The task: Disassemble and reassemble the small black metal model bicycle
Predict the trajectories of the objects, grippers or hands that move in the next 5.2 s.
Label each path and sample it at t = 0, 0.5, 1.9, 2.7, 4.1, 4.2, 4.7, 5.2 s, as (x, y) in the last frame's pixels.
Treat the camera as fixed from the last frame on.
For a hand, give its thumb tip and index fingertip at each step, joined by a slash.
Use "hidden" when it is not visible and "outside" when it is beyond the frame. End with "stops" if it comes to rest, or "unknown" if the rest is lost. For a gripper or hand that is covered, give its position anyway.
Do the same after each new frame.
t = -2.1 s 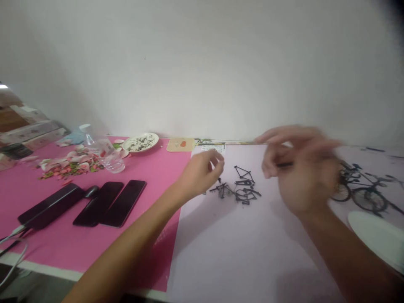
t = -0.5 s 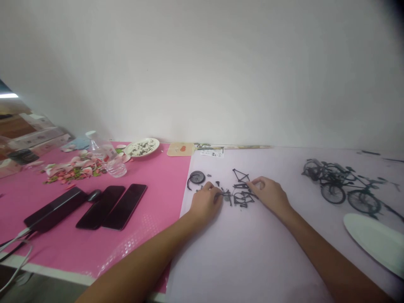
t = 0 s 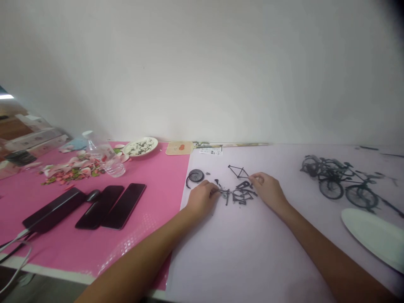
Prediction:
black model bicycle frame: (239, 172) (239, 167) (217, 177) (213, 181) (217, 186) (217, 186) (215, 185) (212, 182)
black model bicycle front fork: (221, 191) (217, 188) (219, 188) (228, 184) (226, 179) (227, 179) (225, 182) (224, 185)
left hand: (218, 193)/(220, 191) (211, 185)/(213, 182) (214, 177)/(213, 183) (209, 175)/(212, 177) (212, 183)/(216, 183) (213, 183)/(216, 184) (219, 180)/(217, 187) (224, 184)/(220, 187)
right hand: (249, 177)/(251, 180) (250, 173)/(252, 178) (232, 189)/(229, 189) (233, 188)/(231, 185) (236, 182)/(232, 181) (235, 182)/(232, 182) (231, 186)/(229, 186) (230, 189)/(228, 189)

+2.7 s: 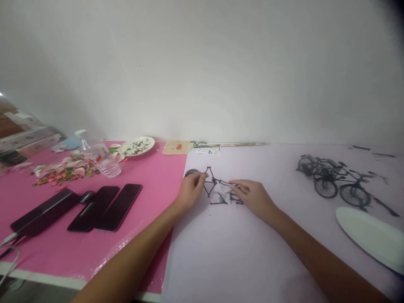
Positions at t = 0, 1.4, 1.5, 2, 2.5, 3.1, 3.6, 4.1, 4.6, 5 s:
black model bicycle frame: (210, 181) (213, 185) (214, 186) (211, 185) (209, 182) (208, 182) (213, 178) (215, 175) (212, 173) (211, 175)
black model bicycle front fork: (226, 183) (224, 178) (224, 178) (223, 181) (221, 185) (221, 184) (227, 174) (231, 172) (225, 180) (223, 182)
left hand: (206, 174)/(209, 177) (209, 182)/(214, 183) (211, 183)/(214, 183) (216, 179)/(215, 187) (222, 184)/(217, 186) (221, 187)/(210, 168) (220, 186)/(214, 175) (219, 183)/(219, 184) (214, 180)/(218, 178) (215, 180)/(220, 191)
right hand: (230, 187)/(228, 185) (233, 181)/(229, 181) (233, 182)/(229, 181) (229, 186)/(227, 185) (228, 188)/(225, 188) (227, 188)/(224, 187) (235, 178)/(230, 179) (238, 177)/(231, 177) (227, 189)/(224, 189) (225, 192)/(223, 191)

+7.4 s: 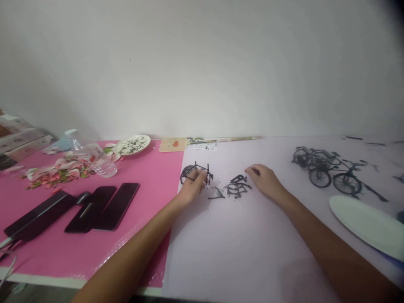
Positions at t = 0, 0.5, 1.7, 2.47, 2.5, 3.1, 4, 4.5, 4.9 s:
black model bicycle frame: (198, 173) (196, 171) (177, 162) (176, 161) (175, 161) (179, 161) (191, 166) (201, 173) (208, 180)
black model bicycle front fork: (208, 176) (206, 175) (188, 163) (187, 160) (187, 160) (191, 161) (203, 169) (211, 176) (219, 185)
left hand: (207, 170)/(204, 180) (205, 169)/(202, 179) (187, 158)/(187, 166) (185, 157)/(186, 164) (185, 157)/(185, 164) (189, 156)/(188, 167) (202, 166)/(197, 175) (211, 173)/(206, 181) (220, 181)/(216, 189)
right hand: (248, 169)/(246, 173) (240, 172)/(240, 173) (225, 184)/(225, 186) (215, 186)/(213, 178) (214, 186)/(211, 177) (207, 171)/(205, 173) (220, 175)/(221, 175) (225, 177)/(223, 180) (225, 180)/(223, 180)

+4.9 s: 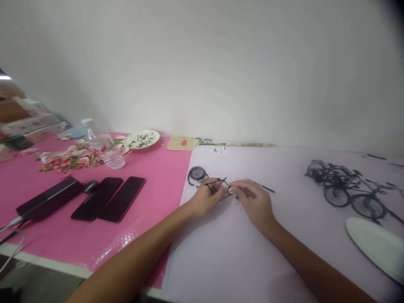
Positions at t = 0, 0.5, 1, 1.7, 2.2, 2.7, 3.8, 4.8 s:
black model bicycle frame: (216, 184) (217, 186) (217, 186) (221, 195) (221, 193) (218, 189) (213, 181) (215, 184)
left hand: (229, 186)/(223, 194) (230, 187)/(227, 198) (230, 186)/(228, 196) (227, 193)/(232, 186) (224, 194)/(228, 187) (226, 189)/(229, 189) (220, 183)/(217, 180) (221, 188)/(219, 181)
right hand: (234, 186)/(232, 186) (236, 187)/(233, 186) (238, 185)/(236, 184) (236, 187)/(233, 184) (234, 187)/(235, 182) (235, 187)/(233, 185) (229, 191)/(230, 189) (229, 194)/(229, 192)

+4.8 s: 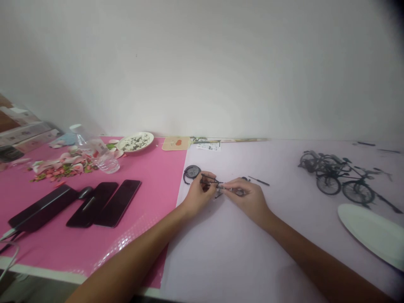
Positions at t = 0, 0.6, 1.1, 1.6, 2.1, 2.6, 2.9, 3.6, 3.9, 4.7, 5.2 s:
black model bicycle frame: (210, 181) (217, 186) (221, 179) (220, 181) (219, 181) (219, 181) (220, 179) (230, 173) (228, 175) (214, 182) (212, 186)
left hand: (216, 185)/(214, 178) (216, 188)/(218, 183) (223, 191)/(224, 189) (225, 195)/(228, 191) (225, 195)/(227, 194) (223, 196)/(225, 195) (224, 197)/(223, 198) (226, 201)/(223, 181) (221, 189)/(223, 177) (211, 180)/(216, 182) (211, 177)/(213, 187)
right hand: (224, 190)/(224, 188) (225, 189)/(224, 187) (231, 183)/(230, 182) (228, 186)/(227, 185) (227, 188)/(226, 187) (226, 188)/(226, 186) (227, 187)/(226, 185) (236, 175)/(235, 179) (236, 175)/(234, 181) (225, 186)/(226, 188) (222, 192)/(223, 194)

